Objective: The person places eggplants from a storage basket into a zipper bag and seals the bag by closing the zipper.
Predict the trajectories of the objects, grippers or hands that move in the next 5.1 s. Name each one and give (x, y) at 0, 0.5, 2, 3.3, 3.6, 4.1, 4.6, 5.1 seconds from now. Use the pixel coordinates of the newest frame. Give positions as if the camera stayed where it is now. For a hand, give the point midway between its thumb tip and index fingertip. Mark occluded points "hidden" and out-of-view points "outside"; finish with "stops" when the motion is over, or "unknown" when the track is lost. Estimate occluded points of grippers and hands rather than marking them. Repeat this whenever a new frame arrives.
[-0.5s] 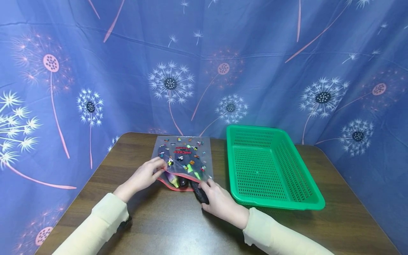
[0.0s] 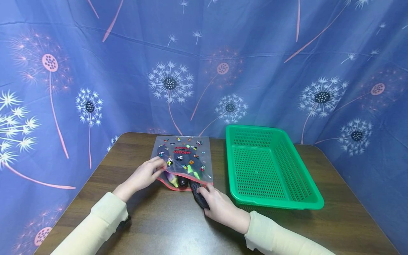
dark purple eggplant: (199, 195) (198, 191) (195, 182) (193, 176) stops
left hand: (167, 171) (167, 171) (167, 171) (167, 170) (167, 170) (167, 171) (167, 172) (163, 179)
right hand: (205, 203) (203, 198) (201, 191) (203, 188) (203, 186) (202, 183) (202, 181) (203, 179)

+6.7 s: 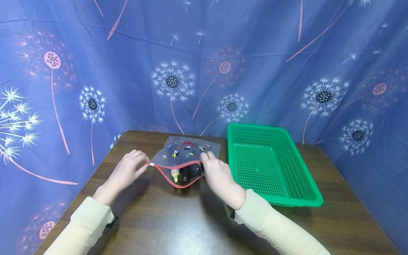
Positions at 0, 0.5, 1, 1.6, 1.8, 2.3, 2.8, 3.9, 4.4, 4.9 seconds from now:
left hand: (150, 166) (158, 157) (164, 154) (166, 154) (166, 155) (166, 155) (166, 154) (161, 150) (157, 148) (154, 147)
right hand: (209, 163) (215, 160) (208, 166) (182, 156) (176, 156) (170, 156) (169, 155) (179, 162) (184, 165) (191, 166)

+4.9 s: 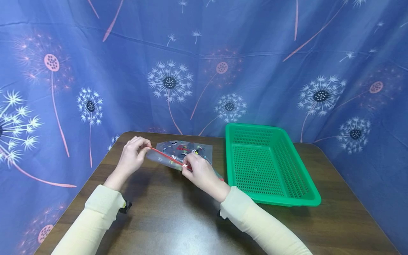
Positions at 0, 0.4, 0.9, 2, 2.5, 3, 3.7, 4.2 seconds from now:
left hand: (152, 148) (150, 148) (149, 149) (144, 149) (146, 149) (148, 151) (155, 151) (149, 162)
right hand: (188, 167) (193, 168) (199, 171) (215, 174) (217, 171) (217, 171) (218, 168) (217, 174)

